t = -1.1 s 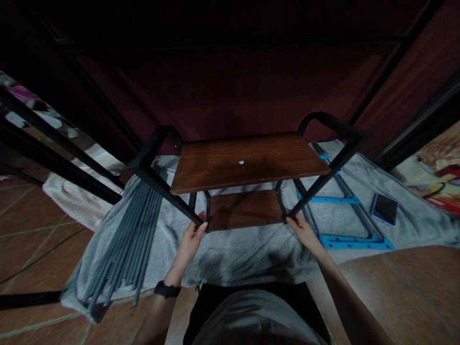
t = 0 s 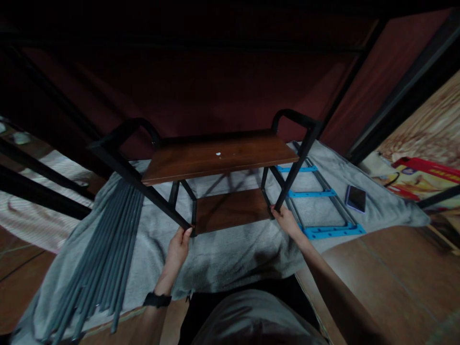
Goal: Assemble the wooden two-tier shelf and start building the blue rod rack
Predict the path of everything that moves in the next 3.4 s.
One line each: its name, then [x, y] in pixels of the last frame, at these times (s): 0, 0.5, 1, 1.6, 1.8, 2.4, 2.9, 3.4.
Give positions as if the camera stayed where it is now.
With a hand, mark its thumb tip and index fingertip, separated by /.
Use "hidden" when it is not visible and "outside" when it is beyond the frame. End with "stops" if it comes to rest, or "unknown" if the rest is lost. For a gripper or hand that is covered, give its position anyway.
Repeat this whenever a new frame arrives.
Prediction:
left hand: [191, 230]/[193, 228] [193, 233]/[195, 233] [194, 236]/[195, 232] [193, 237]/[195, 237] [193, 236]/[195, 237] [195, 238]/[195, 234] stops
right hand: [273, 210]/[271, 208] [275, 209]/[273, 208] [276, 209]/[275, 208] [276, 211]/[274, 209] [276, 215]/[273, 210] [281, 215]/[275, 206] [277, 217]/[273, 204] [276, 216]/[273, 205]

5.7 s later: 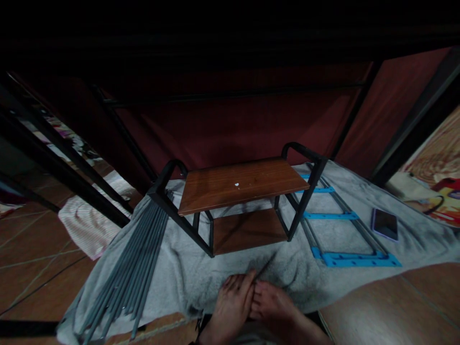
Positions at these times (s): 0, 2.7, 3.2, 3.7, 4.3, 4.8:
left hand: [250, 290]/[258, 275] [164, 227]/[157, 215] [169, 225]/[162, 215] [173, 230]/[167, 220] [197, 251]/[194, 248] [210, 260]/[210, 255]

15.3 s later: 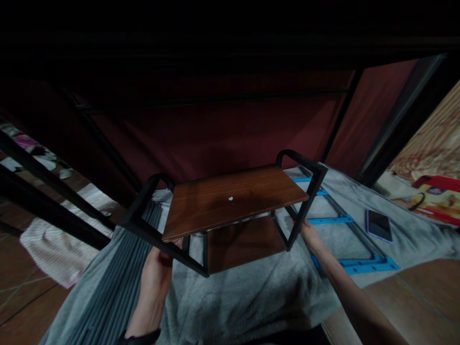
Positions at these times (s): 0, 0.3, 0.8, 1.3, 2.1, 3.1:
two-tier wooden shelf with black metal frame: [233, 213] [233, 213] [233, 213] [233, 213] [235, 210] [247, 205]
left hand: [166, 236]/[169, 234] [146, 248]/[165, 235] [147, 245]/[148, 250] [110, 258]/[108, 254] [147, 197]/[162, 191] [153, 177]/[172, 171]
right hand: [293, 219]/[294, 222] [306, 216]/[301, 218] [322, 218]/[322, 224] [346, 207]/[345, 207] [308, 158]/[300, 160] [331, 138]/[325, 140]

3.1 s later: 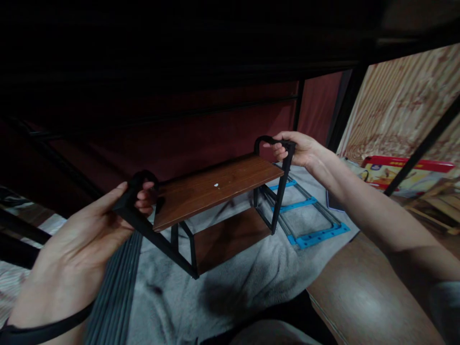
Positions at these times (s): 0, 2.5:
two-tier wooden shelf with black metal frame: [219, 201] [376, 270]
left hand: [130, 188]/[146, 181] [375, 289]/[366, 290]
right hand: [271, 140]/[268, 142] [405, 242]/[403, 244]

